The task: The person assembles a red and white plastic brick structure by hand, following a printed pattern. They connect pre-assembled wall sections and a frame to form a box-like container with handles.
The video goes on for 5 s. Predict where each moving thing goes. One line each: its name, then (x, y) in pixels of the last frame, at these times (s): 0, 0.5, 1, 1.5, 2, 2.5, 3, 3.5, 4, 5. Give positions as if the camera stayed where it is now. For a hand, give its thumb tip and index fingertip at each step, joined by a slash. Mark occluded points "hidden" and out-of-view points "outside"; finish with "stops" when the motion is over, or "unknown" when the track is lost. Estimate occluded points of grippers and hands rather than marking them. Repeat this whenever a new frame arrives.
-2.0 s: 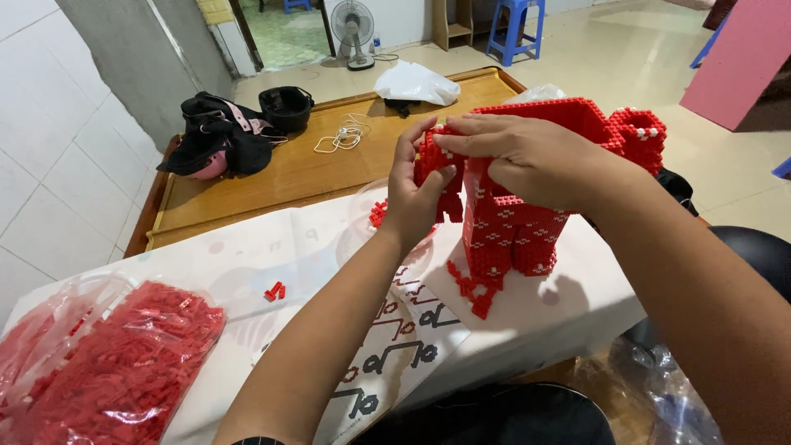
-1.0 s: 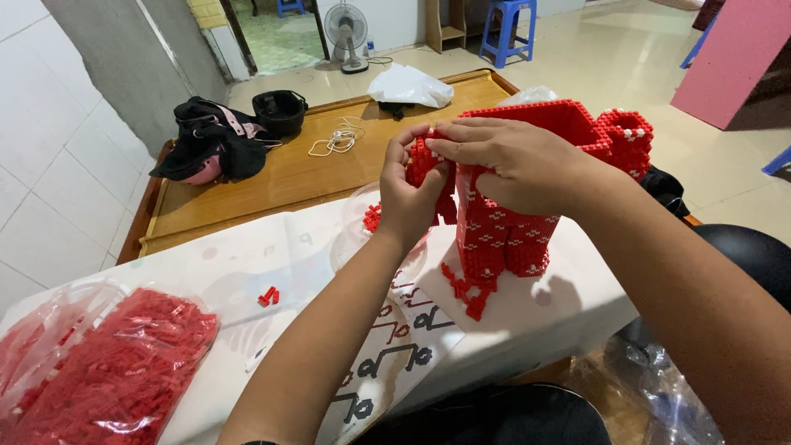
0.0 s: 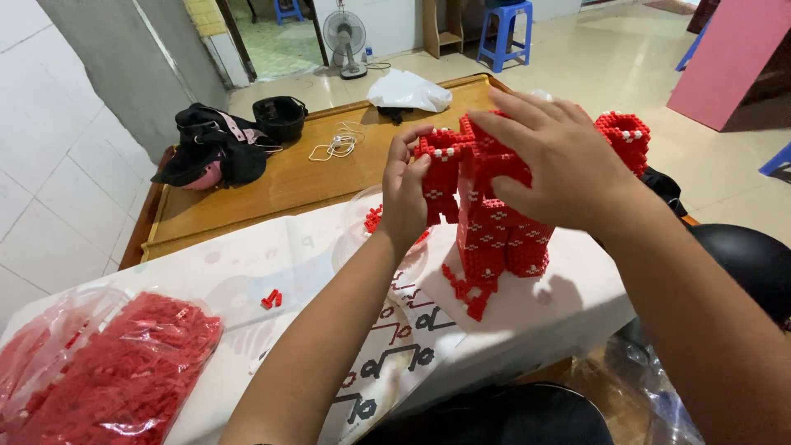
large red and white brick structure: (494, 185) (518, 183) (567, 191) (568, 182) (564, 181) (566, 175) (564, 173) (561, 173) (555, 183) (546, 193)
small red and white brick tube section: (439, 179) (450, 189) (516, 223) (509, 218) (512, 220) (508, 217) (512, 215) (510, 214) (500, 216) (509, 341)
left hand: (425, 158)/(434, 131) (432, 178)/(443, 138) (519, 224)/(497, 167) (519, 226)/(494, 173) (513, 224)/(497, 179) (510, 224)/(484, 169) (507, 219)/(488, 162) (509, 215)/(488, 158) (494, 217)/(481, 166) (525, 345)/(525, 312)
right hand: (497, 177)/(471, 117) (511, 180)/(519, 160) (601, 175)/(573, 171) (532, 251)/(565, 189) (491, 264)/(562, 203) (486, 237)/(538, 191) (487, 237)/(544, 189) (492, 237)/(547, 195) (619, 200)/(644, 150) (563, 158)/(543, 131)

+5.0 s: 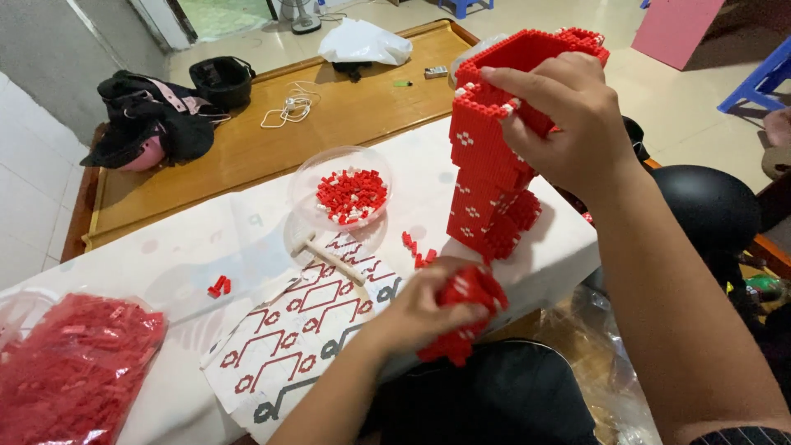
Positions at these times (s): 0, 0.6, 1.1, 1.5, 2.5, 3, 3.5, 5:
large red and white brick structure: (497, 148) (486, 150) (476, 176) (499, 90) (501, 197) (497, 196) (505, 203) (500, 154)
small red and white brick tube section: (467, 309) (473, 315) (429, 262) (446, 210) (438, 189) (440, 189) (443, 190) (444, 177)
left hand: (482, 313)/(484, 277) (503, 298)/(491, 283) (443, 241)/(435, 221) (464, 205)/(440, 157) (471, 189)/(418, 146) (470, 188)/(417, 142) (474, 188)/(420, 141) (471, 177)/(417, 121)
right hand: (514, 106)/(490, 75) (491, 110)/(467, 86) (465, 133)/(445, 110) (491, 151)/(454, 119) (507, 160)/(421, 137) (501, 155)/(421, 143) (491, 166)/(421, 148) (508, 161)/(451, 115)

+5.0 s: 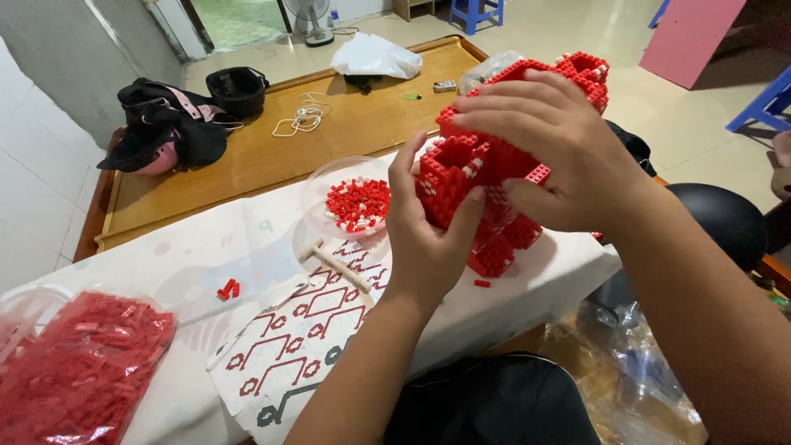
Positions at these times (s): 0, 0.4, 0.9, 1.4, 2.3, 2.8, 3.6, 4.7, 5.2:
large red and white brick structure: (504, 167) (502, 174) (510, 173) (505, 183) (504, 181) (502, 180) (523, 97) (501, 169) (499, 175)
left hand: (476, 189)/(425, 134) (475, 191)/(440, 142) (454, 174)/(441, 144) (445, 173)/(438, 144) (468, 174)/(438, 143) (464, 174)/(437, 142) (462, 176)/(436, 144) (474, 188)/(446, 128) (470, 185)/(452, 141)
right hand: (513, 175)/(458, 129) (515, 191)/(477, 150) (525, 182)/(494, 144) (513, 189)/(479, 166) (510, 192)/(479, 156) (503, 186)/(474, 158) (468, 192)/(445, 142) (482, 205)/(470, 144) (491, 196)/(465, 146)

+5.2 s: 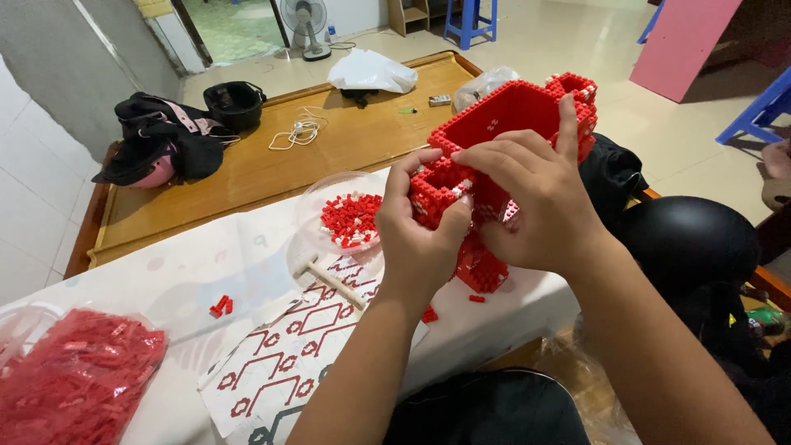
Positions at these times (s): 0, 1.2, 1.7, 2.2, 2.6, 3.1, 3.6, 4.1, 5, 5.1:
large red and white brick structure: (492, 192) (490, 196) (487, 198) (503, 161) (500, 143) (501, 171) (500, 174) (501, 173) (495, 170) (494, 169)
small red and white brick tube section: (438, 200) (436, 200) (434, 198) (446, 214) stops
left hand: (464, 202)/(445, 159) (461, 199)/(435, 160) (447, 195)/(430, 161) (422, 178)/(427, 155) (437, 183)/(431, 154) (439, 189)/(432, 157) (418, 179)/(444, 160) (425, 174)/(446, 155) (417, 175)/(428, 136) (418, 177)/(428, 137)
right hand: (484, 212)/(458, 164) (485, 219)/(432, 158) (484, 221)/(440, 155) (477, 245)/(480, 180) (471, 245)/(458, 187) (480, 248)/(458, 196) (480, 247)/(451, 194) (473, 241)/(451, 192) (435, 251)/(456, 175) (434, 245)/(455, 176)

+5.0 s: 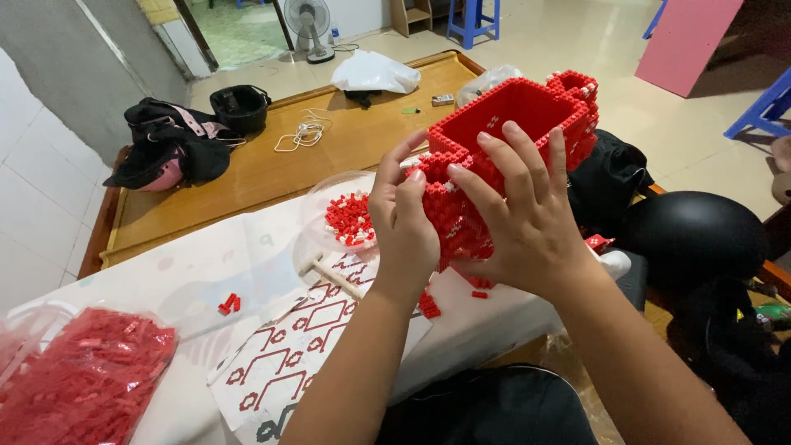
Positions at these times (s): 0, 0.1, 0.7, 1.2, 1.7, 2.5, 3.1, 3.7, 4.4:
large red and white brick structure: (492, 167) (491, 166) (490, 169) (501, 173) (525, 156) (539, 156) (542, 149) (544, 138) (541, 146)
small red and white brick tube section: (447, 213) (448, 212) (448, 211) (445, 210) (502, 219) (525, 230) (528, 228) (524, 235) (521, 241)
left hand: (416, 173)/(426, 135) (417, 175)/(426, 136) (428, 168)/(432, 141) (409, 168)/(444, 147) (516, 243)/(491, 160) (547, 255)/(514, 178) (515, 244)/(505, 176) (532, 254)/(557, 173) (532, 271)/(561, 206)
right hand: (435, 248)/(453, 172) (434, 242)/(453, 173) (422, 241)/(451, 177) (463, 251)/(510, 138) (529, 251)/(547, 136) (540, 277)/(577, 190) (514, 263)/(565, 186) (522, 261)/(571, 196) (525, 272)/(587, 226)

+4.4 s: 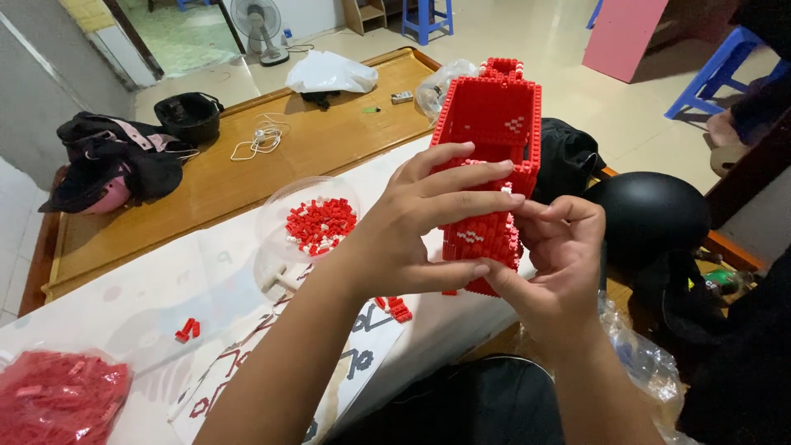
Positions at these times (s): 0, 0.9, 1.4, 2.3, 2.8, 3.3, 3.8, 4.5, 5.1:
large red and white brick structure: (491, 142) (492, 139) (492, 142) (490, 143) (490, 144) (518, 154) (486, 106) (490, 100) (494, 94)
small red and white brick tube section: (480, 240) (482, 234) (486, 237) (489, 238) (490, 235) (496, 239) stops
left hand: (492, 268)/(514, 202) (502, 266)/(507, 207) (486, 233)/(510, 204) (487, 227)/(497, 213) (494, 233)/(492, 198) (496, 132)/(563, 74) (587, 115)/(549, 159) (573, 137)/(534, 170) (586, 128)/(561, 145)
right hand: (486, 270)/(541, 219) (501, 257)/(539, 225) (465, 280)/(506, 206) (474, 265)/(508, 204) (478, 260)/(506, 205) (482, 264)/(511, 210) (476, 261)/(505, 204) (477, 261)/(507, 206) (481, 260)/(515, 205)

